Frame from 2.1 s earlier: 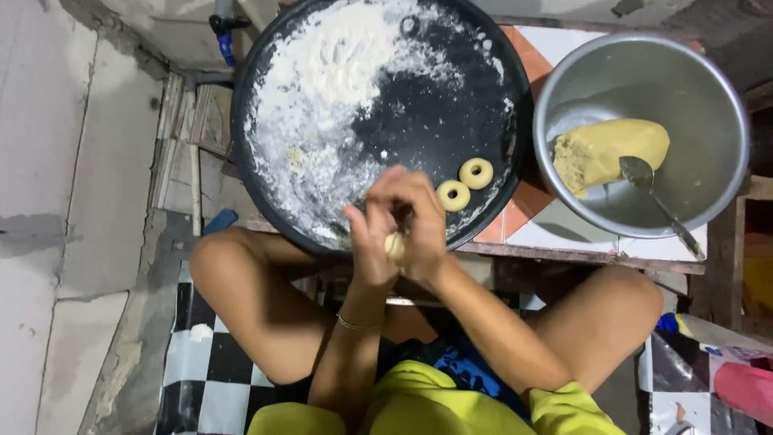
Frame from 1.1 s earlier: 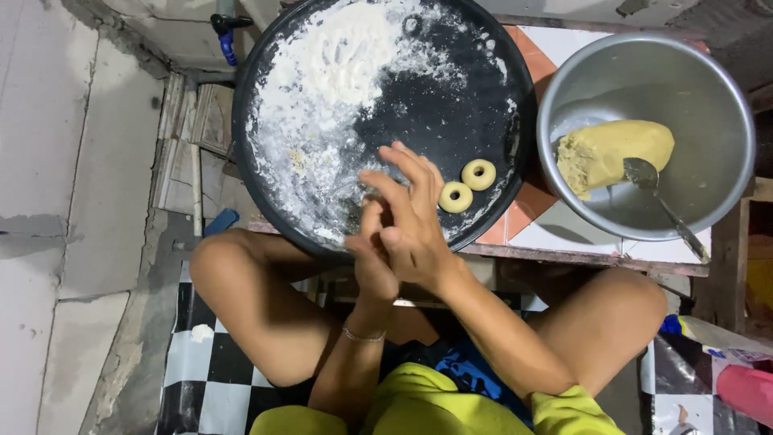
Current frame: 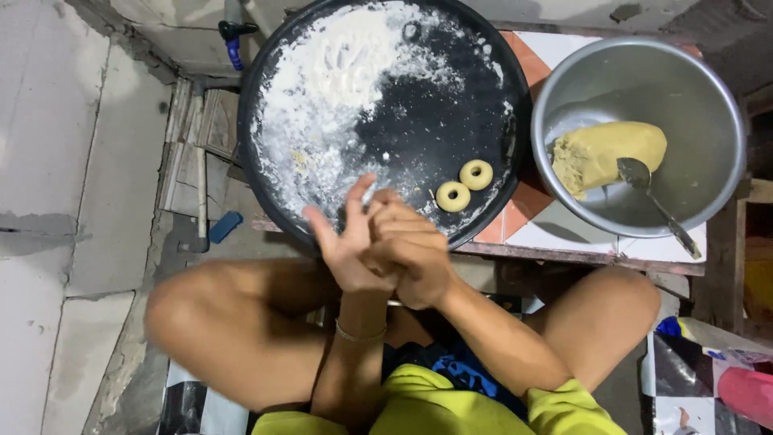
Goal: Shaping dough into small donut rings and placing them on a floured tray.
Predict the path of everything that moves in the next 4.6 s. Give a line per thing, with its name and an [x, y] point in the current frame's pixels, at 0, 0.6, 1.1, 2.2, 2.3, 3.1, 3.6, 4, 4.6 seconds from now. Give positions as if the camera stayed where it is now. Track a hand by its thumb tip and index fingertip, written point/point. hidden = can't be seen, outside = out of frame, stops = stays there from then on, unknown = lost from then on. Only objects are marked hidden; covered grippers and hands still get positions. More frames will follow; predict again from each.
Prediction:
small piece of yellow dough: [383, 253] [385, 254] [395, 242] [392, 260] [393, 259] [395, 252] [392, 254] [390, 256] [401, 247]
left hand: [300, 214]/[362, 172] [315, 213]/[368, 197] [336, 214]/[389, 183] [322, 223]/[381, 210] [309, 228]/[371, 207] [322, 213]/[381, 185] [346, 208]/[385, 223] [339, 212]/[389, 187] [334, 198]/[387, 182]
right hand: [379, 266]/[358, 268] [363, 235]/[352, 232] [412, 188]/[389, 172] [387, 218]/[367, 191] [364, 250]/[353, 251] [422, 242]/[382, 239] [356, 200]/[360, 197] [368, 232]/[374, 219] [407, 225]/[383, 233]

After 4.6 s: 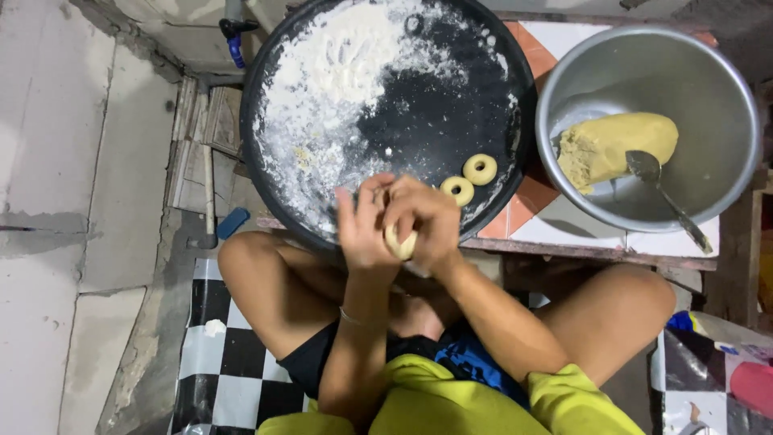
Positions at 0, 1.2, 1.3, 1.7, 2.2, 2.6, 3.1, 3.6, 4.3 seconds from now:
small piece of yellow dough: [400, 242] [369, 211] [382, 208] [405, 210] [410, 210] [406, 209] [400, 216] [366, 224] [394, 213]
left hand: [334, 193]/[387, 177] [391, 221]/[364, 185] [416, 217]/[384, 184] [425, 208]/[416, 193] [433, 209]/[422, 197] [425, 206]/[421, 201] [414, 206]/[415, 208] [355, 193]/[371, 201] [361, 189]/[395, 163]
right hand: [405, 219]/[383, 227] [375, 190]/[402, 217] [388, 179]/[408, 215] [415, 188]/[424, 227] [418, 182]/[425, 218] [419, 187]/[432, 216] [415, 198]/[433, 216] [555, 114]/[556, 107] [418, 222]/[399, 187]

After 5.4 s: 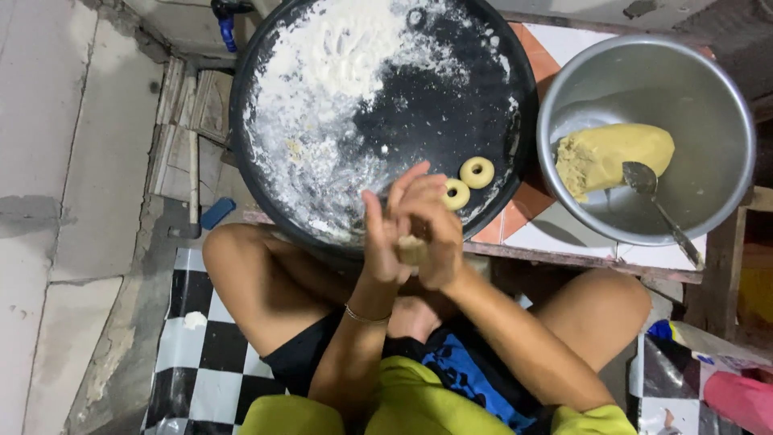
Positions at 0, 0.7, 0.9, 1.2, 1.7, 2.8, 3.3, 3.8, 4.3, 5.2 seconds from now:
small piece of yellow dough: [411, 249] [438, 232] [420, 228] [417, 230] [412, 233] hidden [420, 255] [416, 251] [413, 248] [420, 250]
left hand: [358, 189]/[424, 160] [393, 198]/[432, 169] [385, 202]/[430, 178] [342, 207]/[400, 176] [369, 213]/[434, 183] [400, 200]/[422, 215] [380, 191]/[441, 165] [347, 211]/[406, 187] [365, 210]/[421, 182] [358, 214]/[407, 212]
right hand: [440, 234]/[393, 214] [504, 196]/[430, 199] [447, 191]/[418, 164] [398, 246]/[381, 232] [430, 185]/[419, 157] [431, 265]/[386, 211] [465, 234]/[415, 248] [434, 271]/[387, 231] [403, 211]/[402, 173] [384, 223]/[379, 229]

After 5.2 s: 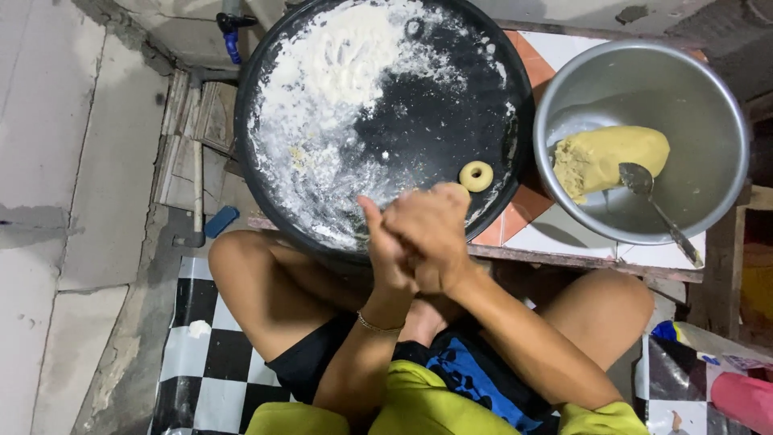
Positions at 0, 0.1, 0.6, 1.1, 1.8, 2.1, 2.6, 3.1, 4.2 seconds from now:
small piece of yellow dough: [421, 251] [422, 251] [427, 252] [430, 250] [425, 258] [414, 246] hidden hidden [418, 199]
left hand: [359, 216]/[409, 213] [343, 215]/[406, 195] [392, 208]/[431, 195] [390, 202]/[438, 176] [376, 197]/[432, 171] [371, 213]/[424, 200] [368, 208]/[423, 171] [366, 195]/[428, 174] [399, 200]/[422, 167]
right hand: [385, 224]/[380, 230] [431, 278]/[385, 238] [415, 192]/[419, 167] [467, 218]/[427, 205] [442, 227]/[410, 215] [413, 207]/[407, 206] [425, 244]/[398, 198] [451, 261]/[406, 261] [416, 209]/[432, 223]

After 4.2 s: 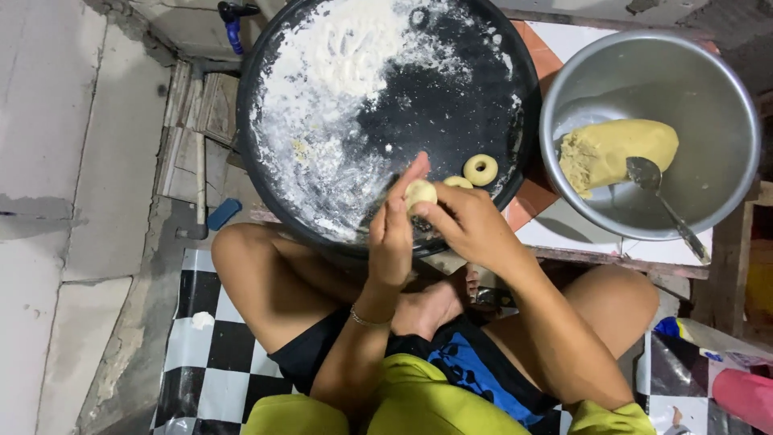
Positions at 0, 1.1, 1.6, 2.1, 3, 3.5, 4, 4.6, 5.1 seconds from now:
small piece of yellow dough: [419, 196] [409, 210] [422, 209] [418, 217] [420, 223] [416, 238] [421, 228] [421, 227] [424, 233]
left hand: [400, 196]/[423, 164] [390, 201]/[410, 197] [418, 205]/[416, 196] [416, 208]/[416, 221] [422, 218]/[428, 225] [403, 206]/[416, 226] [413, 208]/[425, 209] [413, 208]/[423, 230] [412, 211]/[425, 222]
right hand: [417, 205]/[433, 220] [417, 200]/[431, 235] [430, 189]/[444, 229] [429, 189]/[445, 232] [432, 197]/[427, 229] [418, 208]/[439, 240] [426, 199]/[435, 234] [434, 198]/[439, 227] [428, 193]/[446, 230]

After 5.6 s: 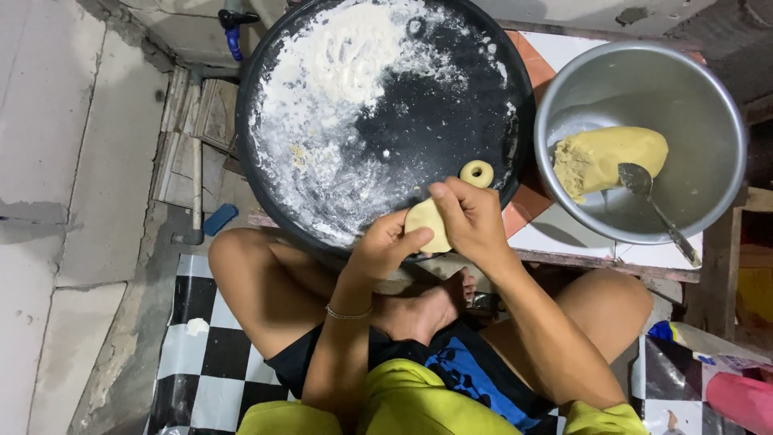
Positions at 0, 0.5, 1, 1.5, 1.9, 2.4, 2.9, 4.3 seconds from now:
left hand: [434, 231]/[433, 243] [415, 213]/[422, 224] [420, 214]/[421, 215] [409, 207]/[415, 227] [429, 223]/[424, 221] [424, 220]/[432, 220] [415, 212]/[418, 222] [411, 207]/[418, 223]
right hand: [436, 184]/[447, 221] [435, 178]/[446, 219] [428, 188]/[444, 219] [417, 191]/[429, 219] [417, 198]/[432, 211] [421, 190]/[430, 214] [429, 189]/[424, 208] [433, 185]/[433, 207]

